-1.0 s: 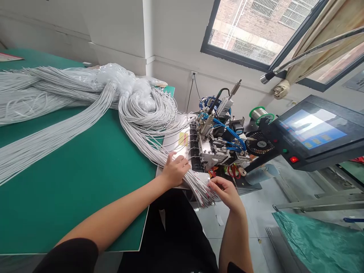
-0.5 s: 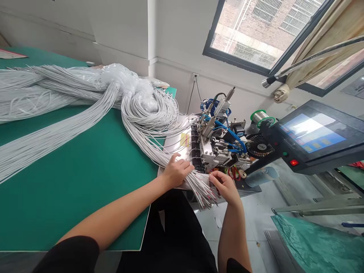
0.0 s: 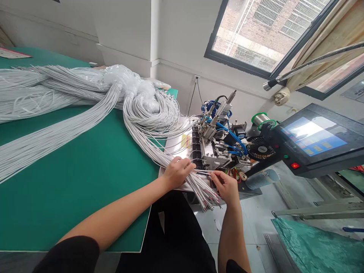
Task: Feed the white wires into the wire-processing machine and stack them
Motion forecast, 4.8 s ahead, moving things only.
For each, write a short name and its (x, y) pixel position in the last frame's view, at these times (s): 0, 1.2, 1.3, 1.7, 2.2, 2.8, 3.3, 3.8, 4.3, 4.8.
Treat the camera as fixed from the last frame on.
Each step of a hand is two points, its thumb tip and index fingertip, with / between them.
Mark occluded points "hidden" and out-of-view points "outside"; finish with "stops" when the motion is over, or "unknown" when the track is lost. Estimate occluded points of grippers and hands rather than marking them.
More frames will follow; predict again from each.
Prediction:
single white wire: hidden hidden hidden hidden hidden hidden hidden hidden (208, 187) (205, 174)
left hand: (189, 169)/(193, 168) (192, 172)/(191, 175) (193, 171)/(191, 175) (189, 170)/(192, 173) (187, 170)/(191, 173) (185, 171)/(190, 173) (183, 172)/(188, 173) (187, 169)/(194, 169) stops
right hand: (213, 175)/(211, 177) (213, 166)/(210, 171) (213, 167)/(211, 172) (210, 170)/(210, 176) (209, 170)/(211, 175) (208, 170)/(211, 175) (212, 172)/(213, 178) (215, 179)/(213, 181) (214, 191)/(212, 194) (216, 177)/(215, 179)

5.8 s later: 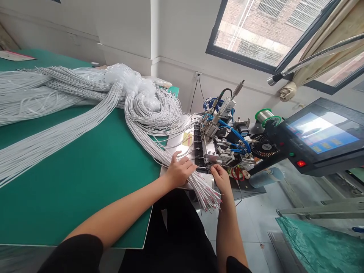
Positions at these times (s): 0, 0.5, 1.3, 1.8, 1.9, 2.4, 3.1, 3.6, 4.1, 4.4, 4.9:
single white wire: (204, 168) (202, 168) (201, 158) hidden hidden hidden hidden hidden hidden hidden hidden
left hand: (190, 168)/(196, 168) (187, 170)/(192, 168) (188, 167)/(194, 166) (191, 167)/(196, 167) (191, 166)/(196, 166) (193, 163)/(196, 159) (190, 166)/(193, 168) (194, 168)/(194, 171) (191, 168)/(194, 170) (191, 167)/(198, 167) (190, 166)/(199, 168)
right hand: (211, 168)/(211, 172) (210, 168)/(212, 172) (218, 172)/(216, 175) (204, 173)/(202, 171) (201, 172)/(199, 170) (208, 163)/(206, 166) (214, 171)/(212, 172) (214, 169)/(213, 172) (211, 165)/(211, 168) (212, 168)/(212, 172) (212, 168)/(212, 173)

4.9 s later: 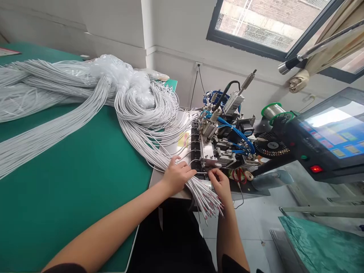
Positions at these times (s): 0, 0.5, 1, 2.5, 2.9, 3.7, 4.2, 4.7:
single white wire: hidden hidden hidden (206, 174) (199, 173) (196, 162) hidden hidden
single white wire: hidden hidden hidden hidden hidden hidden (198, 188) (198, 177)
left hand: (185, 171)/(195, 173) (185, 172)/(194, 172) (183, 174)/(192, 173) (189, 176)/(194, 176) (185, 174)/(189, 174) (182, 176)/(187, 174) (184, 175)/(187, 174) (187, 172)/(189, 171)
right hand: (210, 173)/(210, 177) (208, 172)/(210, 178) (221, 191)/(219, 195) (219, 171)/(217, 173) (209, 173)/(210, 178) (211, 174)/(211, 180) (205, 192)/(204, 193) (210, 181)/(209, 185)

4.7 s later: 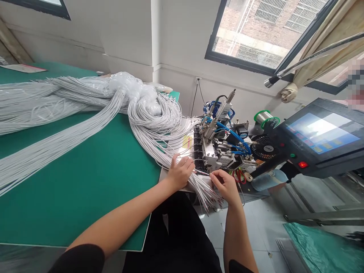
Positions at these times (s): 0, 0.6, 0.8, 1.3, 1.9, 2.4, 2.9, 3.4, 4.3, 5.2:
left hand: (192, 168)/(193, 168) (193, 168)/(193, 171) (192, 169)/(192, 173) (189, 170)/(191, 175) (191, 170)/(197, 171) (190, 170)/(197, 170) (190, 171)/(197, 170) (188, 172)/(197, 171) (190, 169)/(196, 168) (193, 170)/(195, 172)
right hand: (212, 175)/(212, 180) (212, 173)/(211, 176) (212, 171)/(212, 175) (209, 168)/(208, 172) (211, 168)/(210, 172) (211, 170)/(212, 175) (210, 169)/(213, 175) (217, 173)/(216, 179) (206, 170)/(206, 173) (209, 167)/(208, 172)

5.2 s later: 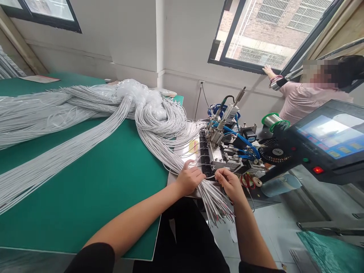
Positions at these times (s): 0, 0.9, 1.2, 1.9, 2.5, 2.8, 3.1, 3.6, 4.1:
single white wire: hidden hidden hidden hidden (216, 194) (216, 190) (216, 179) stops
right hand: (217, 173)/(217, 178) (218, 175)/(219, 180) (218, 174)/(220, 180) (225, 179)/(224, 184) (222, 197)/(221, 200) (223, 193)/(223, 197) (226, 181)/(226, 186) (223, 172)/(222, 176) (221, 175)/(221, 179)

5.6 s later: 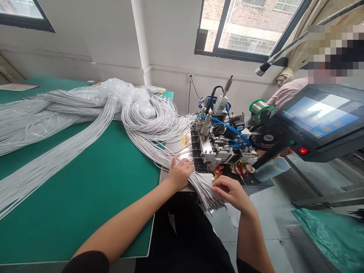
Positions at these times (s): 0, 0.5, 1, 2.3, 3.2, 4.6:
single white wire: (207, 184) (205, 170) (206, 167) (203, 168) (199, 159) hidden
left hand: (187, 172)/(194, 170) (188, 169)/(195, 169) (192, 168)/(194, 167) (187, 169)/(195, 169) (188, 171)/(195, 171) (193, 173)/(202, 172)
right hand: (214, 188)/(214, 190) (213, 167)/(214, 171) (217, 164)/(217, 168) (210, 166)/(212, 171) (219, 171)/(219, 176) (225, 177)/(225, 180)

